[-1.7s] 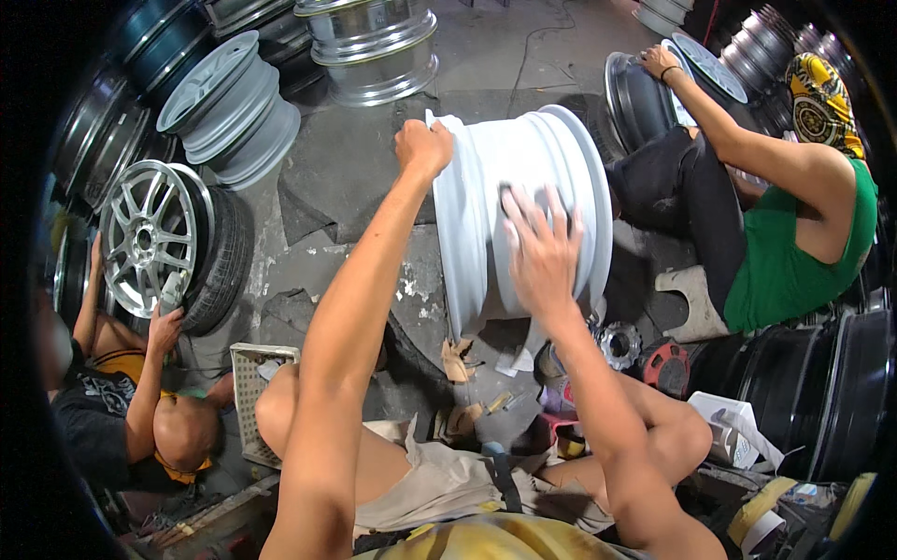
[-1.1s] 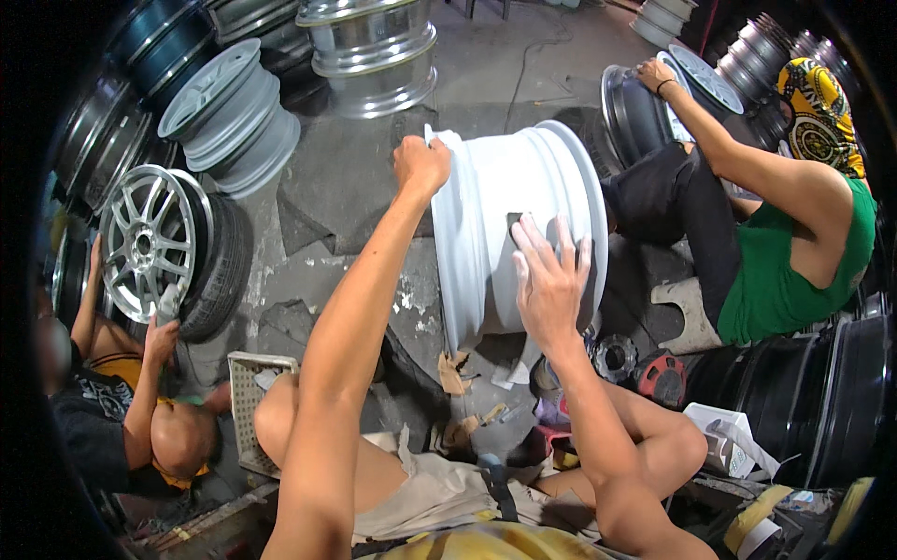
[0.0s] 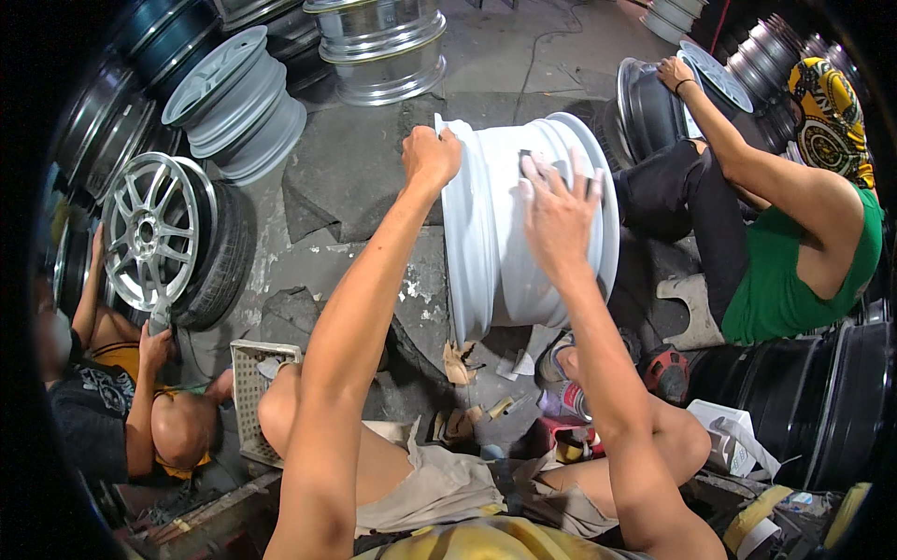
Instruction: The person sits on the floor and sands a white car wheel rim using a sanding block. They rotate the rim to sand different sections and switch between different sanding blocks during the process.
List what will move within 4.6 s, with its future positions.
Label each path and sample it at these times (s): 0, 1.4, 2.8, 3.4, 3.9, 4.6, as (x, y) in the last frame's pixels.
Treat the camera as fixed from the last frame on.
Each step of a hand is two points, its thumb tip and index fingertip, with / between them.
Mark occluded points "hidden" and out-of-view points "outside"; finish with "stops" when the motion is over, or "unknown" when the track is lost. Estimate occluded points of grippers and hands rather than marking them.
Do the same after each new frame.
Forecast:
small dark sanding block: (538, 165) (529, 170) (512, 192) (514, 170) (529, 208) (535, 170)
right hand: (527, 208)/(529, 179) (519, 206)/(519, 176) (516, 215)/(509, 186) (506, 208)/(502, 178) (523, 236)/(520, 204) (529, 206)/(529, 174)

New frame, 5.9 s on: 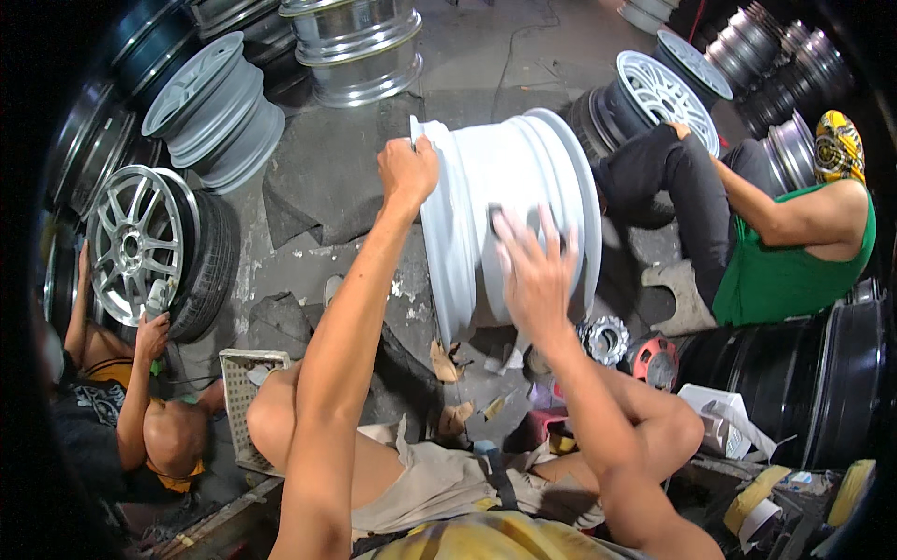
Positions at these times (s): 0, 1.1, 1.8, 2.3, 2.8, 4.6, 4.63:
small dark sanding block: (507, 221) (506, 170) (508, 174) (473, 388) hidden hidden hidden
left hand: (425, 135)/(420, 154) (425, 137)/(417, 156) (426, 136)/(419, 153) (486, 153)/(472, 117) (501, 315)/(515, 251) (417, 335)/(384, 342) (419, 335)/(385, 341)
right hand: (502, 248)/(500, 218) (512, 211)/(500, 181) (507, 212)/(502, 180) (473, 395)/(477, 390) (480, 403)/(482, 397) (571, 464)/(572, 462) (570, 464)/(572, 463)

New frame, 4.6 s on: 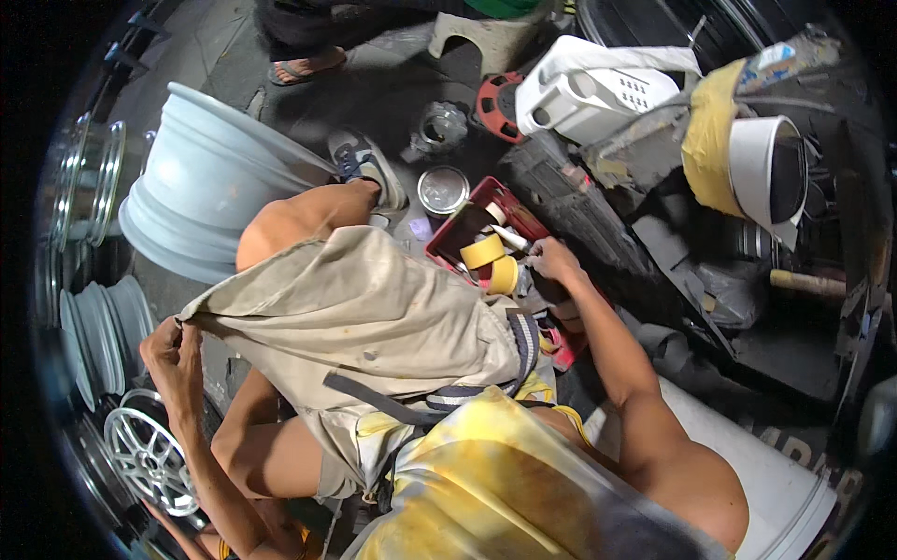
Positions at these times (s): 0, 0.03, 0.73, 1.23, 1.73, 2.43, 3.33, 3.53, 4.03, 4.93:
cream masking tape roll: hidden hidden (573, 317) (573, 317) (573, 317) (566, 291) hidden hidden hidden hidden
left hand: (189, 319)/(184, 344) (194, 316)/(189, 342) (240, 328)/(228, 345) (210, 296)/(204, 312) (224, 300)/(216, 318) (221, 304)/(217, 316) (227, 305)/(218, 315) (229, 307)/(218, 316) (230, 312)/(220, 316) (231, 307)/(223, 308)
right hand: (533, 262)/(536, 258) (533, 262)/(537, 259) (532, 263)/(535, 259) (523, 256)/(529, 247) (543, 328)/(546, 327) (586, 328)/(589, 323) (519, 297)/(516, 271) (512, 275)/(520, 237) (509, 235)/(518, 220) (508, 248)/(516, 244)

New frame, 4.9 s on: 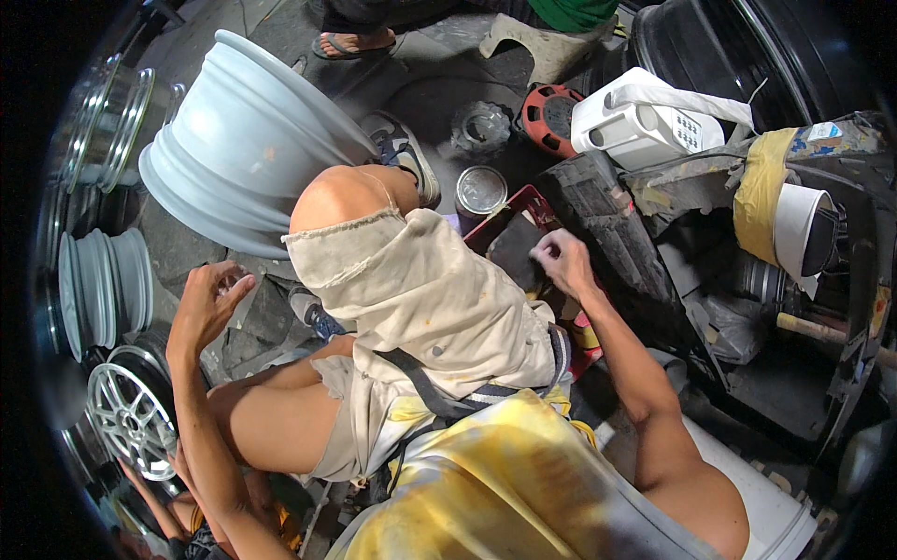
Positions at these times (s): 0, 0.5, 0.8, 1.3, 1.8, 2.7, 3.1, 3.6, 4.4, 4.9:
black sandpaper sheet: (516, 249) (515, 248) (534, 234) (225, 159) (207, 200) (208, 181) (175, 211) (187, 223) (234, 237) (266, 205)
dark gray sandpaper piece: hidden hidden hidden hidden hidden (237, 235) (553, 149) hidden hidden hidden
left hand: (249, 279)/(239, 278) (251, 277)/(240, 277) (242, 269)/(233, 271) (230, 216)/(180, 100) (193, 203)/(214, 177) (184, 183)/(208, 161) (158, 222)/(162, 201) (174, 235)/(178, 211) (231, 233)/(232, 219) (228, 224)/(241, 231)
right hand: (535, 255)/(543, 251) (534, 243)/(547, 230) (539, 236)/(556, 239) (247, 116)/(287, 95) (225, 168)/(220, 146) (230, 111)/(234, 101) (579, 133)/(597, 133) (546, 75)/(549, 74) (222, 198)/(233, 184) (258, 159)/(271, 162)

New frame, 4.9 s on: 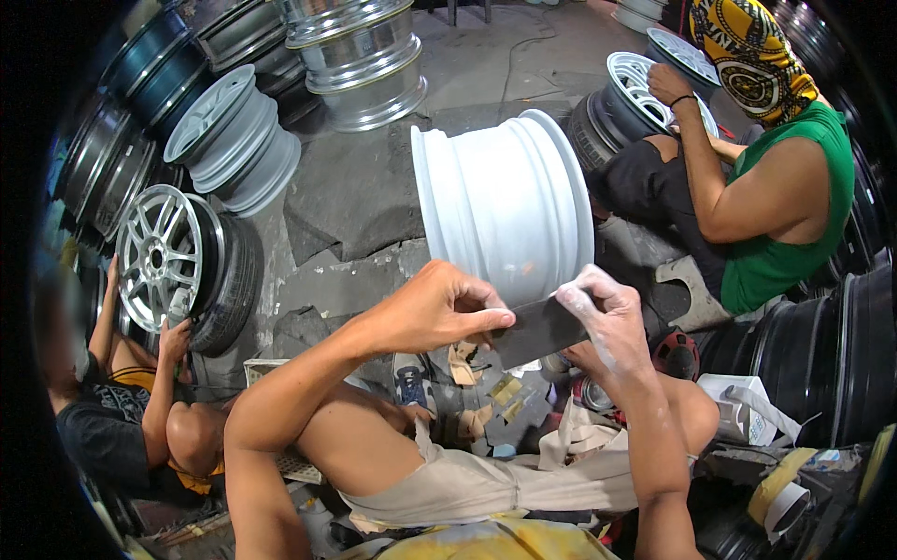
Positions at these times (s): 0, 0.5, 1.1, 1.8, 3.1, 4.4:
black sandpaper sheet: (541, 329) (523, 314) (507, 381) (470, 376) (589, 276) (580, 280)
left hand: (511, 317)/(503, 323) (498, 335)/(489, 335) (518, 325)/(517, 317) (519, 312)/(505, 327) (507, 387)/(498, 372) (481, 369)/(473, 360)
right hand: (558, 291)/(558, 299) (551, 301)/(559, 303) (527, 345)/(520, 346) (521, 338)/(530, 333) (603, 291)/(611, 289) (591, 291)/(600, 293)

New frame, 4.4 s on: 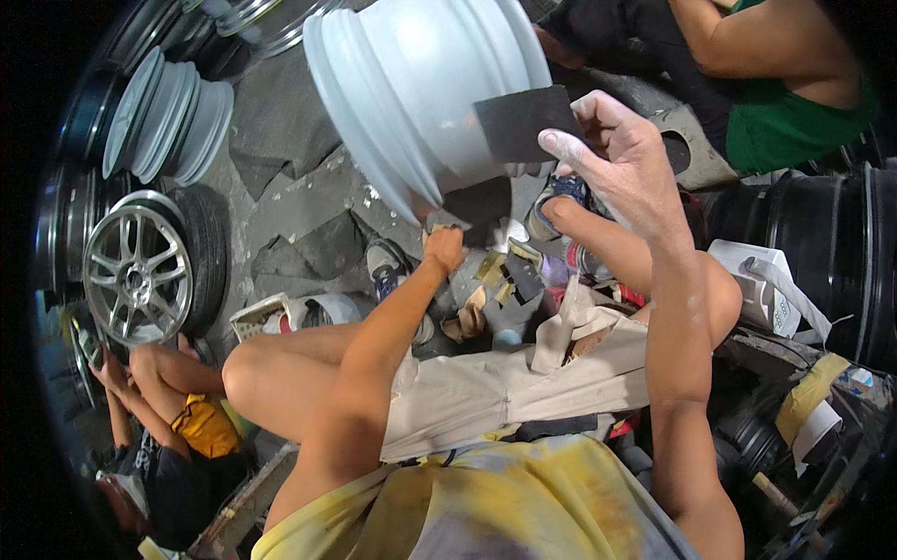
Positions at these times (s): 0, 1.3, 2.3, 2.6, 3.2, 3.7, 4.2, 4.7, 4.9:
white wheel rim: (428, 101) (428, 101) (428, 101) (428, 101) (438, 80) (439, 75) (448, 69) (437, 68) (447, 67)
small dark sanding block: hidden hidden (516, 117) (517, 107) (429, 68) (403, 22) outside (392, 26) (392, 4)
black sandpaper sheet: (526, 126) (532, 115) (516, 115) (517, 105) (426, 67) (401, 22) outside (390, 25) (390, 3)
left hand: (464, 253)/(453, 245) (448, 274)/(433, 270) (502, 121)/(507, 120) (486, 109)/(496, 112) (328, 46)/(324, 63) (325, 22)/(325, 38) (332, 14)/(332, 30) (325, 13)/(326, 29) (335, 8)/(335, 26)
right hand: (543, 138)/(558, 139) (553, 124)/(559, 127) (547, 128)/(555, 127) (567, 110)/(530, 95) (429, 86)/(417, 59) (412, 41)/(403, 19) (419, 19)/outside (395, 48)/(387, 29) (391, 19)/(386, 4)

